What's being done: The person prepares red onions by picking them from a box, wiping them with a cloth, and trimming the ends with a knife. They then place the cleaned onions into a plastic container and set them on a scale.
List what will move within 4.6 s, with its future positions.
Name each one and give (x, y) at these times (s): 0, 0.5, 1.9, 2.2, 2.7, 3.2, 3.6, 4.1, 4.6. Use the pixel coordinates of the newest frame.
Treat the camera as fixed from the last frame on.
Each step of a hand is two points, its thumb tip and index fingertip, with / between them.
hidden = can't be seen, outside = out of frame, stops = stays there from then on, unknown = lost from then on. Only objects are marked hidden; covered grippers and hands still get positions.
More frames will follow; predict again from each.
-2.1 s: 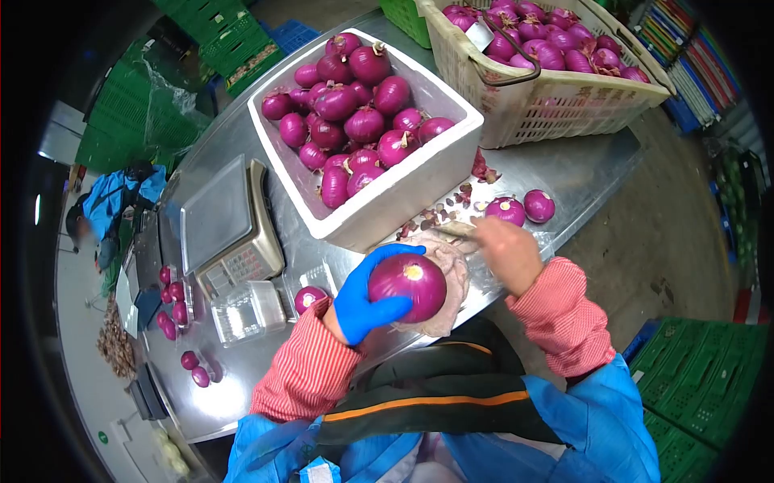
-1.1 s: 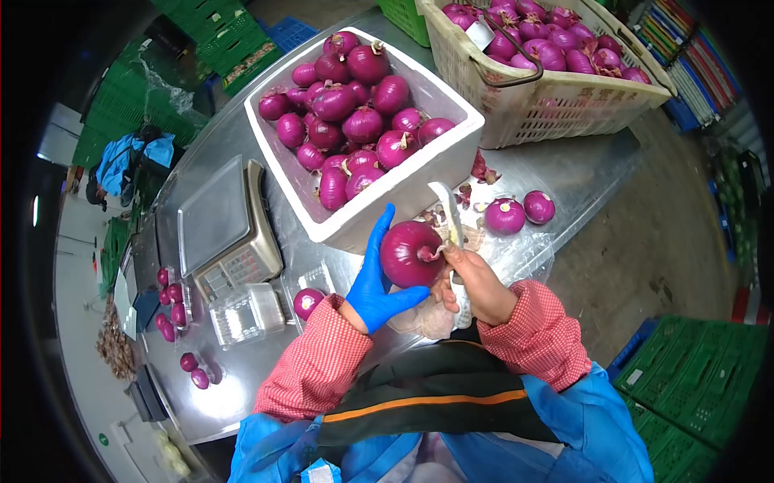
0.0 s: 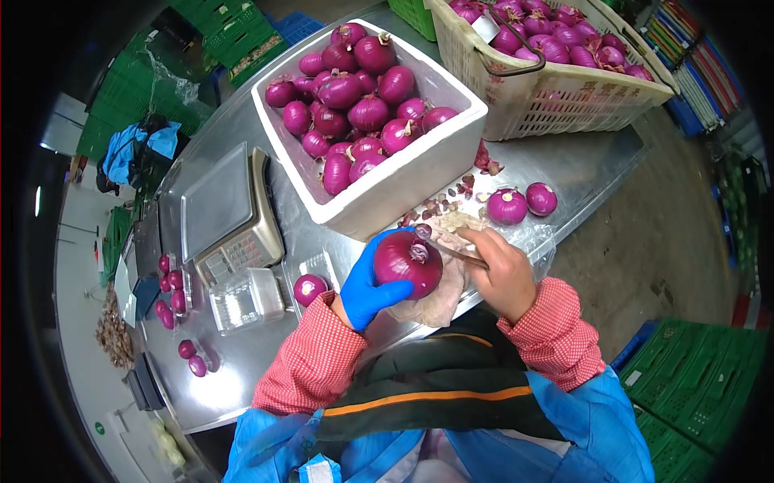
curved paring knife: (460, 255) (416, 250) (330, 282) (330, 292) (309, 301) (240, 340) (295, 317) (377, 291) (488, 199)
red onion with thin stem: (408, 266) (396, 274) (310, 315) (269, 365) (190, 301) stops
trimmed red onion: (310, 290) (310, 290) (299, 340) (254, 374) (194, 320) stops
clear plastic tray: (312, 285) (312, 285) (306, 340) (264, 368) (195, 312) stops
clear plastic tray: (247, 299) (247, 299) (247, 299) (247, 299) (247, 299) (237, 303) (289, 279) (319, 283) (319, 283)
left hand: (412, 288)/(406, 233) (416, 298)/(382, 239) (282, 346)/(284, 343) (237, 358)/(239, 358) (195, 337)/(183, 341) (199, 332)/(188, 325) (181, 264)/(172, 250) (338, 112)/(356, 72) (383, 105)/(383, 62)
right hand: (467, 264)/(467, 231) (413, 285)/(419, 280) (334, 296)/(334, 286) (332, 307)/(336, 304) (307, 305)/(305, 292) (252, 327)/(251, 324) (317, 307)/(315, 303) (385, 285)/(392, 271) (460, 210)/(469, 178)

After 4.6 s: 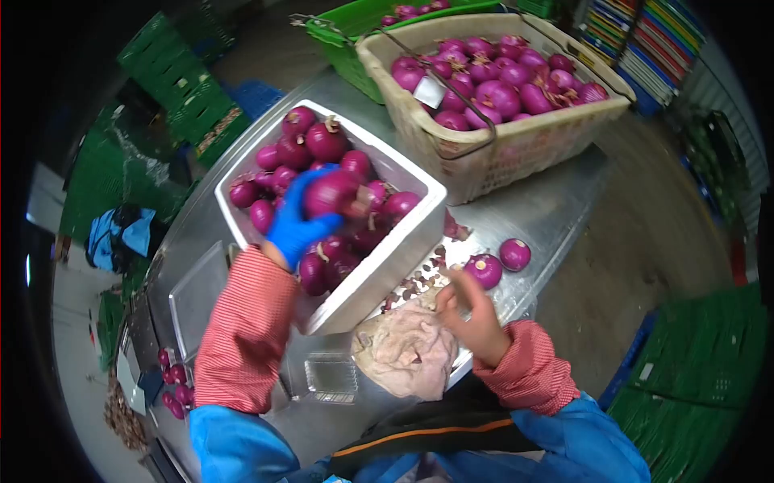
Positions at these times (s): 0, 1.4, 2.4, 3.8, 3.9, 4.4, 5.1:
curved paring knife: (458, 293) (467, 304) (447, 319) (414, 349) (424, 353) (419, 298) (422, 328)
dark red onion: (335, 197) (474, 218) stops
bright purple-red onion: hidden (305, 208) (394, 342) (358, 375) (360, 374) (389, 364) (343, 380)
left hand: (341, 220)/(333, 170) (298, 205)/(300, 182) (398, 388)/(371, 304) (368, 381)/(352, 350) (372, 382)/(352, 351) (388, 375)/(383, 336) (347, 386)/(333, 355)
right hand: (433, 312)/(437, 273) (460, 317)/(459, 305) (426, 349)/(410, 312) (429, 363)/(433, 347) (424, 363)/(428, 352) (404, 323)/(400, 322) (419, 340)/(423, 336)

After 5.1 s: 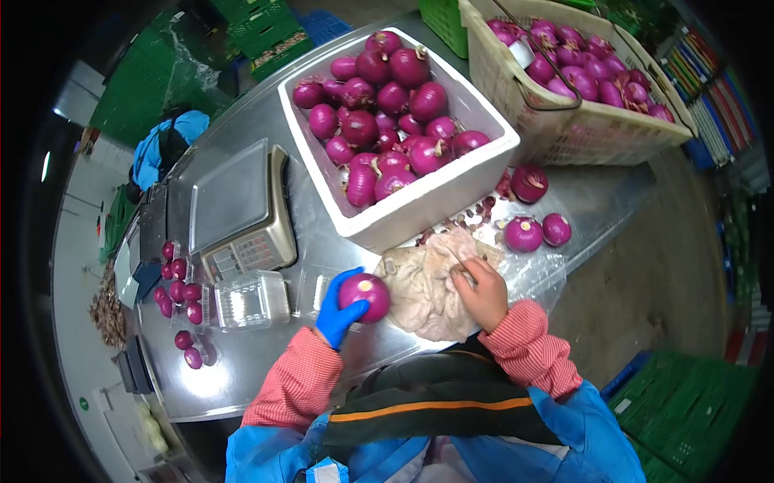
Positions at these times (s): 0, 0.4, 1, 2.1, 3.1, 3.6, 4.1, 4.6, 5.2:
curved paring knife: (461, 264) (452, 268) (468, 266) (472, 260) (464, 278) (494, 255) (515, 243) (491, 247) (468, 302)
bright purple-red onion: (363, 298) (315, 293) stops
large red onion with dry tuft: (410, 66) (410, 66) (415, 66) (442, 275) (449, 271) (440, 271) (428, 280) (443, 267) (427, 266)
stained beige cloth: (433, 287) (450, 290) stops
left hand: (366, 305)/(358, 271) (313, 239)/(296, 204) (412, 84)/(416, 48) (448, 312)/(442, 234) (453, 296)/(448, 232) (431, 280)/(441, 235) (411, 288)/(437, 242) (426, 273)/(433, 244) (416, 258)/(423, 246)
right hand: (454, 275)/(458, 273) (454, 277)/(459, 254) (476, 269)/(479, 251) (501, 259)/(495, 237) (499, 277)/(494, 256) (512, 258)/(508, 233) (501, 241)/(513, 217) (468, 267)/(465, 258) (496, 303)/(491, 287)

